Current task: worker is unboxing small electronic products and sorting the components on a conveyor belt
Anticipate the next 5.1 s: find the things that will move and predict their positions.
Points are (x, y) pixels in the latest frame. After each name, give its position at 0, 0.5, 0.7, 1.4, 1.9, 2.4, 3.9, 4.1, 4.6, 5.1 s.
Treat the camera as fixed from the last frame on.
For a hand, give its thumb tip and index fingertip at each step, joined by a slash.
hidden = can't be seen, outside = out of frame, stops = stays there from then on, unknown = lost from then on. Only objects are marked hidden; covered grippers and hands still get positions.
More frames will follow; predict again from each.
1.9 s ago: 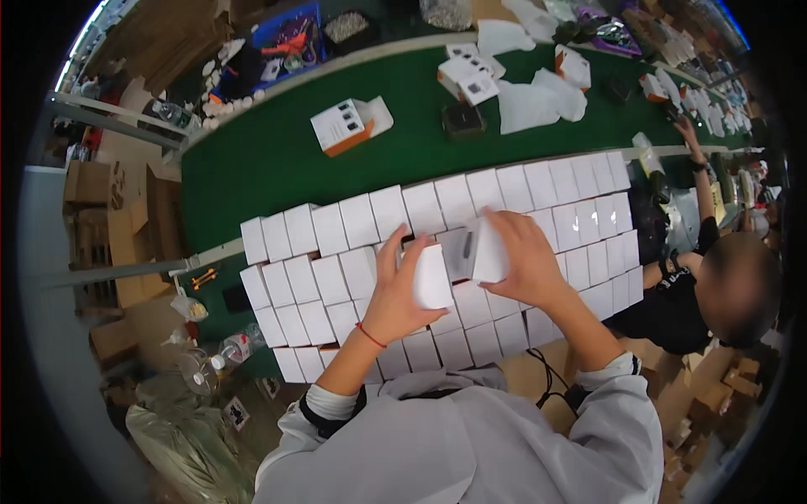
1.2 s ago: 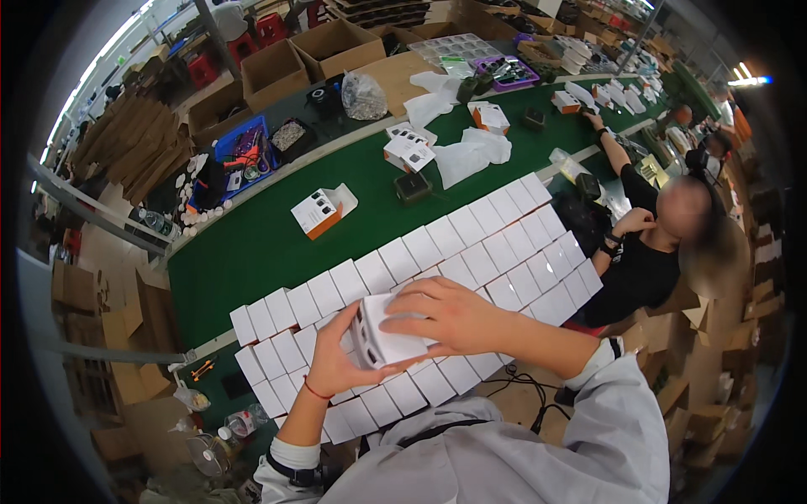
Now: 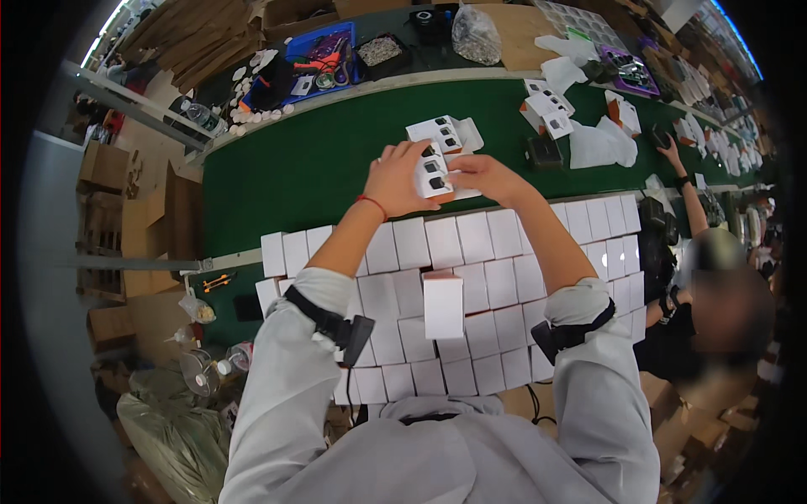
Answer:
white and orange product box: (432, 174) (426, 164) (419, 162) (431, 104) stops
white and orange product box: (443, 304) (443, 304) (443, 304) (443, 304) (439, 307) (446, 331) (426, 187) (401, 168) (416, 179) (426, 139)
white foam pouch: hidden (487, 140) (511, 140) (603, 138) stops
white foam pouch: hidden hidden hidden hidden hidden hidden (473, 185) (506, 164) (478, 143) (478, 143)
left hand: (432, 205)/(425, 143) (418, 204)/(425, 159) (411, 205)/(420, 153) (365, 212)/(361, 165) (442, 340)/(419, 289) (449, 362)/(438, 308) (424, 211)/(421, 161) (397, 192)/(395, 146) (402, 204)/(405, 149) (390, 208)/(379, 156)
right hand: (450, 178)/(447, 179) (488, 162)/(492, 153) (493, 160)/(497, 147) (463, 207)/(476, 154) (431, 307)/(466, 289) (451, 358)/(452, 313) (494, 178)/(495, 171) (485, 170)/(490, 157) (418, 177)/(441, 159) (492, 155)/(526, 128)

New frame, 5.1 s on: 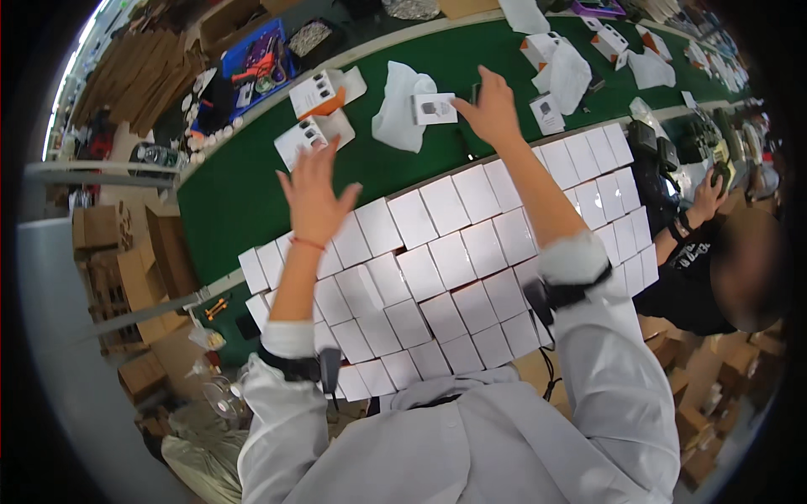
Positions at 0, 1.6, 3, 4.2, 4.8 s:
white and orange product box: (252, 270) (252, 270) (252, 270) (246, 213) (313, 129)
left hand: (350, 197)/(323, 149) (388, 307)/(358, 281) (402, 307)/(371, 281) (246, 230)/(228, 207) (331, 147)/(293, 124)

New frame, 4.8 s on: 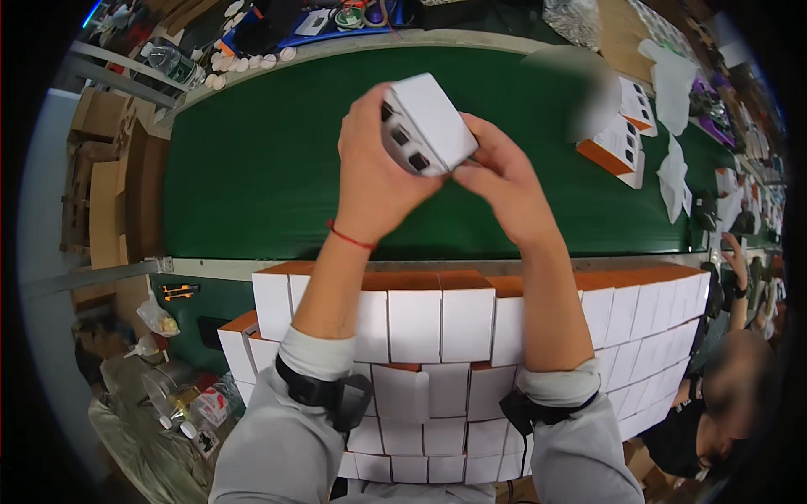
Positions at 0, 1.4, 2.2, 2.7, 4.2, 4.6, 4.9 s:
white and orange product box: (426, 123) (432, 179) (416, 171) (413, 145) (486, 168) (485, 70) (485, 70)
white and orange product box: (274, 300) (274, 300) (274, 300) (274, 300) (505, 84) (483, 90) (404, 151)
white foam pouch: hidden (482, 163) (509, 114) (539, 103) (637, 121) stops
white instruction leaflet: hidden hidden hidden (529, 136) (624, 158) stops
left hand: (441, 166)/(392, 97) (422, 218)/(415, 142) (410, 210)/(411, 139) (419, 188)/(396, 105) (447, 176)/(451, 156) (456, 148)/(428, 108) (439, 192)/(378, 110)
right hand: (442, 185)/(451, 127) (514, 160)/(523, 152) (479, 158)/(485, 145) (504, 141)/(546, 125) (501, 113)/(533, 109) (480, 129)/(506, 114) (448, 188)/(450, 123)

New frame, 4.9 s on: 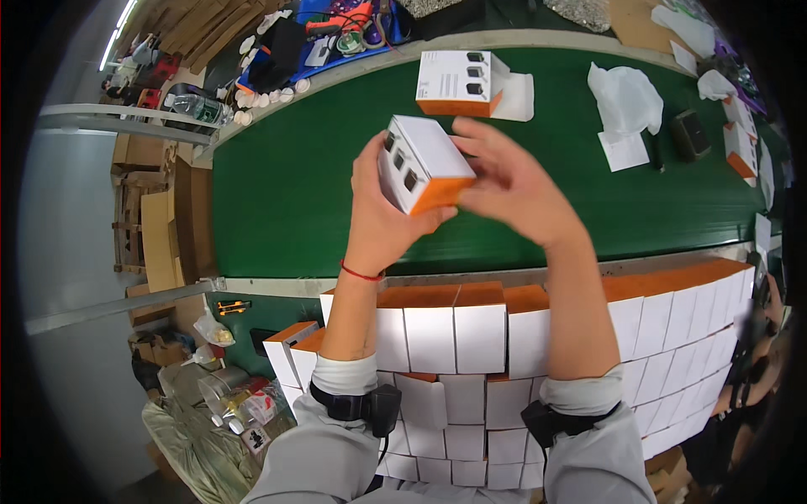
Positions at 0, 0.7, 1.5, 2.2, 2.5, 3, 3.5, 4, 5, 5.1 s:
white and orange product box: (424, 164) (426, 188) (427, 204) (428, 200) (428, 198) (426, 196) (448, 202) (388, 169) (425, 90) (425, 90)
white and orange product box: (330, 306) (330, 306) (330, 306) (330, 306) (330, 306) (330, 306) (330, 306) (330, 306) (364, 238) (381, 226)
white foam pouch: hidden hidden (495, 187) (594, 164) (499, 148) (540, 139) (614, 92) stops
left hand: (451, 206)/(384, 132) (439, 225)/(414, 154) (432, 240)/(413, 176) (427, 236)/(408, 174) (432, 234)/(411, 170) (431, 231)/(410, 169) (448, 234)/(439, 163) (398, 182)/(345, 139) (354, 272)/(335, 214) (374, 261)/(357, 198)
right hand: (452, 205)/(454, 135) (477, 173)/(462, 148) (540, 157)/(550, 143) (542, 171)/(550, 159) (520, 160)/(515, 155) (558, 142)/(549, 124) (472, 198)/(493, 148) (509, 140)/(524, 96) (439, 223)/(426, 187) (443, 220)/(428, 176)

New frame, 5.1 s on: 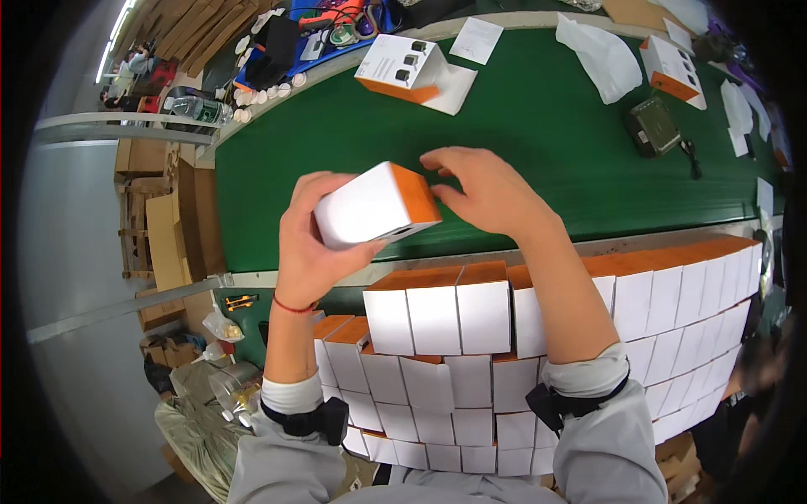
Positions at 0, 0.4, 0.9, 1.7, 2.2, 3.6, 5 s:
white and orange product box: (377, 207) (413, 148) (436, 174) (439, 181) (424, 187) (340, 202) (340, 202)
white and orange product box: (388, 318) (388, 318) (388, 318) (388, 318) (388, 318) hidden (408, 192)
white foam pouch: hidden hidden hidden (451, 177) (566, 128) (500, 104) (500, 104)
left hand: (371, 242)/(351, 181) (429, 156)/(376, 124) (462, 205)/(425, 134) (451, 219)/(423, 144) (439, 223)/(412, 156) (398, 249)/(391, 216) (419, 200)/(375, 148)
right hand: (439, 199)/(422, 157) (432, 192)/(438, 119) (442, 181)/(444, 130) (469, 174)/(473, 159) (529, 160)/(535, 138) (535, 125)/(565, 97) (423, 185)/(431, 140)

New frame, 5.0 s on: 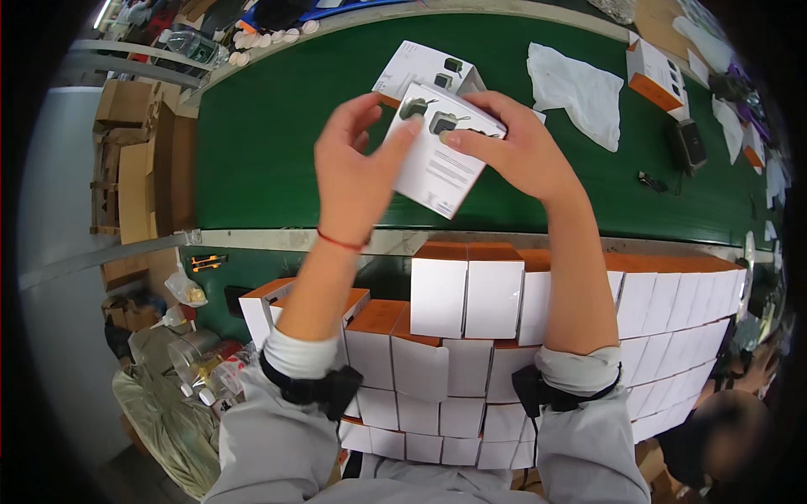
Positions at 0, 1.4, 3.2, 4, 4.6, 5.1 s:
white and orange product box: (444, 149) (434, 152) (450, 158) (433, 56) stops
white and orange product box: (261, 311) (261, 311) (261, 311) (261, 311) (255, 277) (251, 239)
left hand: (441, 165)/(395, 104) (443, 194)/(426, 109) (442, 190)/(447, 112) (428, 168)/(406, 143) (326, 253)/(299, 203) (248, 228)/(242, 220)
right hand: (447, 150)/(455, 108) (465, 165)/(463, 108) (467, 154)/(502, 130) (523, 142)/(548, 126) (510, 136)/(519, 111) (469, 163)/(477, 99)

